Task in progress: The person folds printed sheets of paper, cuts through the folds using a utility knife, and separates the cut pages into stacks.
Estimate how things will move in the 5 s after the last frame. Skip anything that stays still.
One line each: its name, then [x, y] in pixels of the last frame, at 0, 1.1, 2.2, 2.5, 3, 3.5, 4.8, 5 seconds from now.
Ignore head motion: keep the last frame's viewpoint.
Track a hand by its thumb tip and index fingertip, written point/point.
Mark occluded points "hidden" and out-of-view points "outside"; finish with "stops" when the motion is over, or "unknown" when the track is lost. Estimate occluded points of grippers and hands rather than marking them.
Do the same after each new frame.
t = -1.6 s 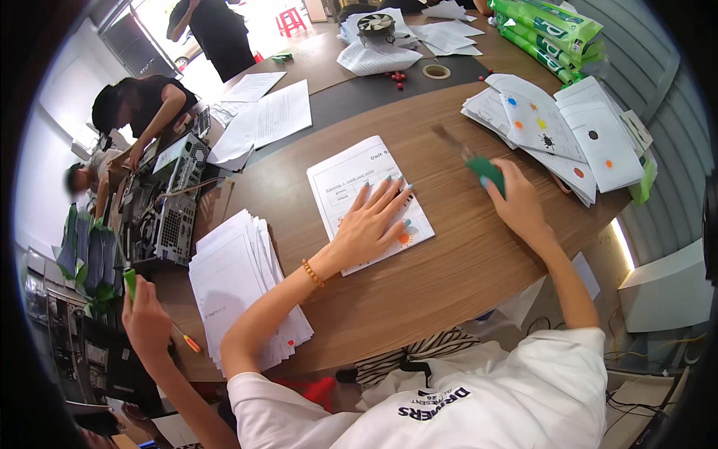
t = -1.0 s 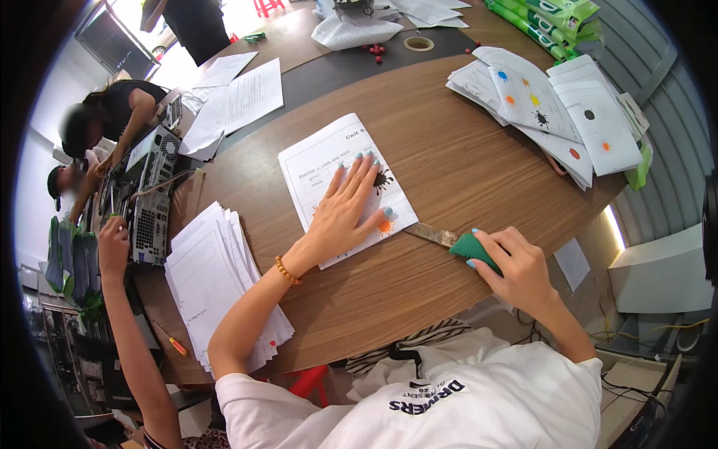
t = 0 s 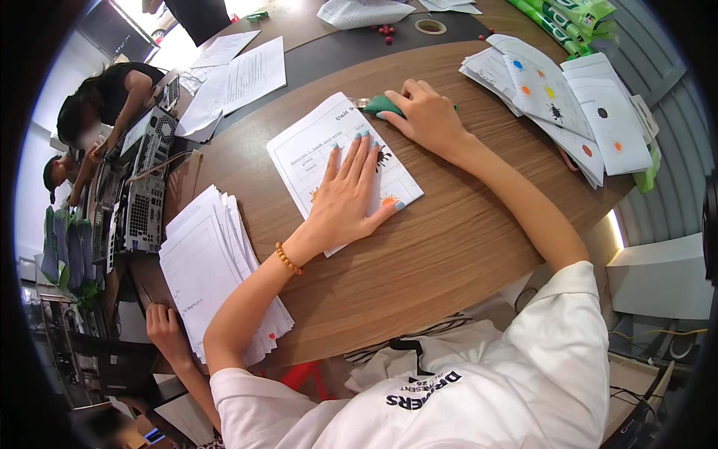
green utility knife: [384, 107] [491, 239] [434, 170] [434, 112] [471, 241] [434, 164] [402, 96] [402, 96]
folded Unit 9 worksheet with paint splats: [343, 172] [338, 173] [337, 177] [338, 174] [337, 173] hidden [341, 161] [340, 130]
left hand: [392, 202]/[372, 145] [388, 158]/[369, 120] [382, 166]/[369, 125] [373, 158]/[365, 123] [367, 157]/[360, 127] unknown
right hand: [386, 115]/[391, 95] [503, 264]/[508, 227] [449, 194]/[453, 160] [451, 137]/[455, 109] [487, 262]/[490, 229] [449, 181]/[449, 153] [400, 141]/[394, 143] [401, 97]/[390, 87]

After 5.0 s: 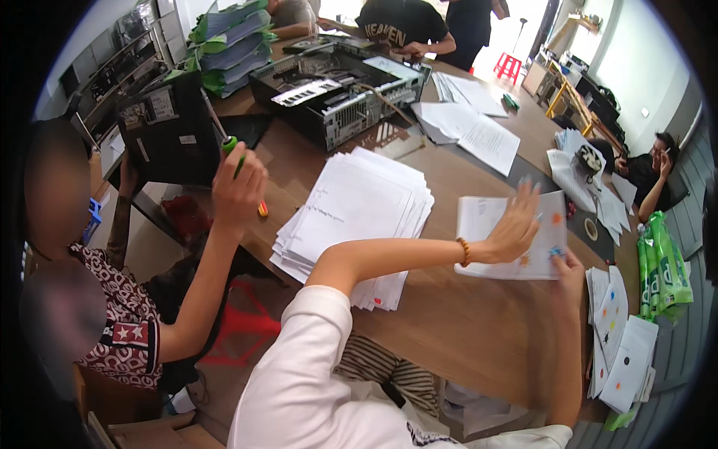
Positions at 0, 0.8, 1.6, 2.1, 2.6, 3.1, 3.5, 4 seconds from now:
green utility knife: [551, 252] [551, 252] [551, 252] [551, 252] [519, 351] [510, 344] [519, 304] [526, 349]
folded Unit 9 worksheet with paint splats: [513, 236] [359, 217] [358, 209] stops
folded Unit 9 worksheet with paint splats: [610, 314] [610, 314] [618, 284] [478, 261] [472, 249] [474, 252] [465, 246] [482, 271]
left hand: [538, 224]/[537, 188] [482, 83]/outside [539, 186]/[550, 152] [478, 268]/[497, 247] [481, 262]/[496, 235] [479, 277]/[492, 236] [474, 283]/[480, 227] [471, 317]/[500, 297]
right hand: [555, 254]/[554, 242] [389, 266]/[391, 226] [601, 324]/[608, 306] [527, 272]/[535, 258] [522, 366]/[539, 346] [510, 366]/[528, 345] [523, 325]/[537, 306] [526, 367]/[541, 345]

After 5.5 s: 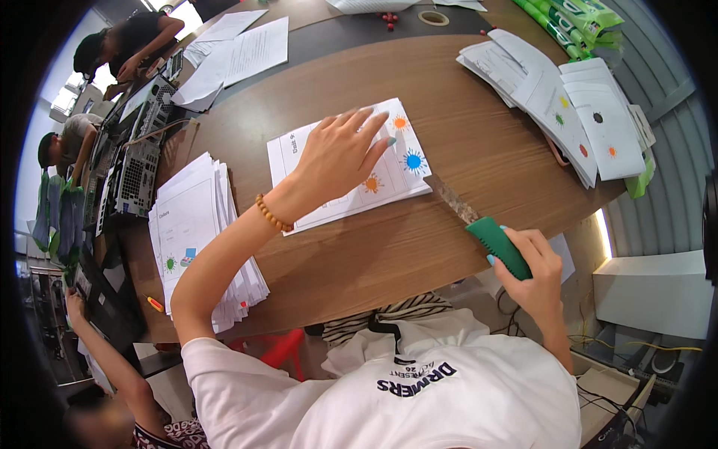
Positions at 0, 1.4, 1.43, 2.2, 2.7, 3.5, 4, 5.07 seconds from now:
green utility knife: [486, 232] [492, 225] [489, 236] [449, 174] [431, 90] stops
folded Unit 9 worksheet with paint splats: [349, 165] [345, 169] [345, 169] [343, 170] [344, 168] [189, 263] [189, 250] [189, 250]
folded worksheet with green, yellow and red splats: [552, 103] [552, 103] [552, 103] [552, 103] [552, 103] [552, 103] [561, 111] [313, 154]
left hand: [388, 147]/[381, 119] [377, 159]/[373, 121] unknown
right hand: [498, 258]/[506, 232] [506, 244]/[511, 214] [505, 256]/[510, 227] [464, 195]/[471, 169] [432, 136]/[436, 125] [238, 284]/[212, 279] [499, 104]/[510, 78] [360, 168]/[344, 175]

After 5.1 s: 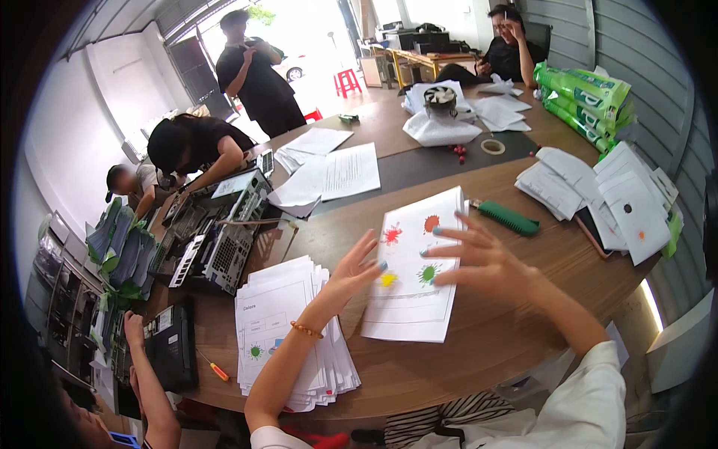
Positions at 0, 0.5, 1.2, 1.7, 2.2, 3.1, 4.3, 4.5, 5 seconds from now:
green utility knife: [500, 214] [500, 214] [500, 214] [494, 206] [520, 315] [522, 305] [420, 227] [422, 190] [562, 222]
folded worksheet with green, yellow and red splats: [413, 266] [393, 211] [443, 269] [420, 288] [418, 283] [416, 286] [403, 288] [406, 286] [417, 279]
left hand: [378, 264]/[370, 231] [299, 241]/[324, 221] [380, 297]/[363, 259] [449, 302]/[441, 260] [440, 285]/[421, 242] [444, 323]/[464, 309] [457, 325]/[473, 311] [451, 338]/[474, 303] [474, 293]/[453, 256]
right hand: [452, 278]/[441, 283] [395, 166]/[393, 168] [401, 254]/[399, 240] [496, 216]/[503, 198] [522, 326]/[523, 298] [528, 318]/[525, 290] [424, 226]/[420, 207] [426, 191]/[426, 179] [570, 236]/[558, 226]

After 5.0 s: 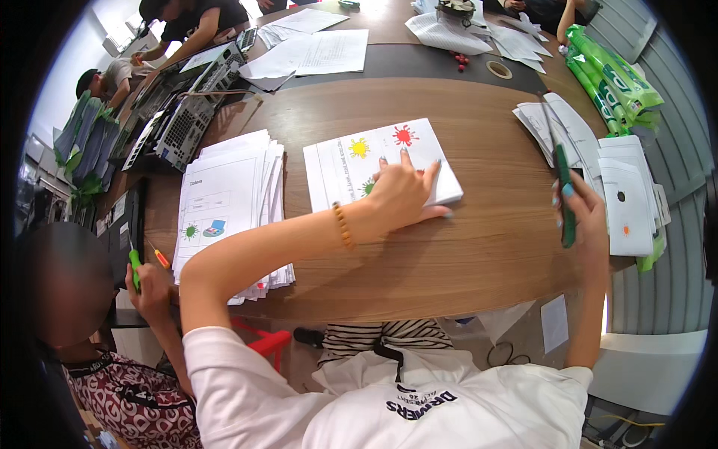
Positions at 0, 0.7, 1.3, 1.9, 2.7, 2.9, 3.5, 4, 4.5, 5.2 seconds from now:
green utility knife: [562, 171] [505, 233] [486, 203] [488, 134] [510, 243] [507, 245] [487, 185] [462, 120] stops
folded worksheet with green, yellow and red splats: [380, 174] [380, 179] [381, 181] [382, 183] [378, 182] [379, 182] [381, 182] [383, 181] [411, 138] [243, 216]
left hand: [441, 209]/[428, 162] [429, 174]/[420, 136] unknown
right hand: [564, 190]/[554, 174] [511, 259]/[518, 229] [494, 232]/[500, 200] [492, 156]/[496, 132] [518, 269]/[524, 238] [515, 270]/[521, 240] [494, 211]/[496, 182] [467, 155]/[476, 137] [471, 131]/[461, 117] [255, 293]/[234, 252]

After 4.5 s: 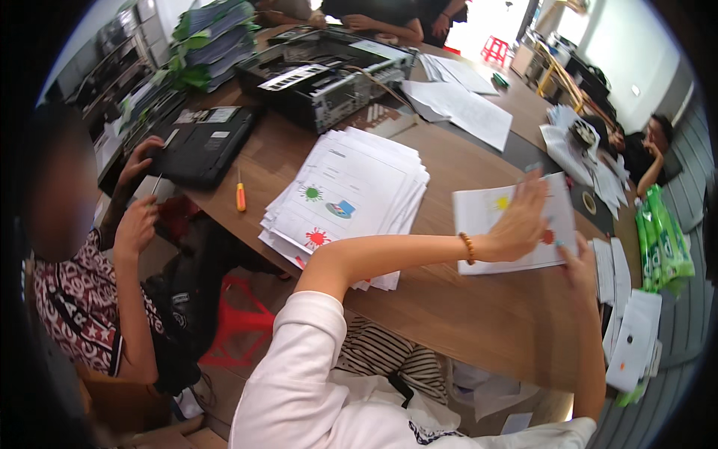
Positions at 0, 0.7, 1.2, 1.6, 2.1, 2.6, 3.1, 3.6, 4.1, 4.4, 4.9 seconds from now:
green utility knife: [559, 233] [559, 233] [559, 233] [559, 233] [559, 233] [552, 226] [524, 346] [515, 339] [523, 333] [528, 325] [528, 226]
folded worksheet with green, yellow and red splats: [515, 226] [360, 207] [341, 187] stops
folded worksheet with lines of text: [619, 275] [619, 275] [622, 270] [626, 243] [616, 181] [473, 230] [472, 232] [474, 235] stops
left hand: [545, 220]/[543, 177] [504, 78]/[494, 38] [484, 165]/[494, 145] [473, 172]/[485, 153] [510, 153]/[513, 122] [494, 278]/[507, 227] [481, 245]/[501, 221] [485, 251]/[503, 221] [480, 284]/[494, 226] stops
right hand: [560, 243]/[557, 229] [346, 279]/[345, 234] [613, 296]/[627, 290] [625, 271]/[625, 274] [652, 220]/[642, 219] [555, 219]/[571, 216] [521, 364]/[539, 344] [513, 357]/[530, 338] [521, 350]/[538, 333] [525, 341]/[543, 321] [528, 240]/[539, 225]

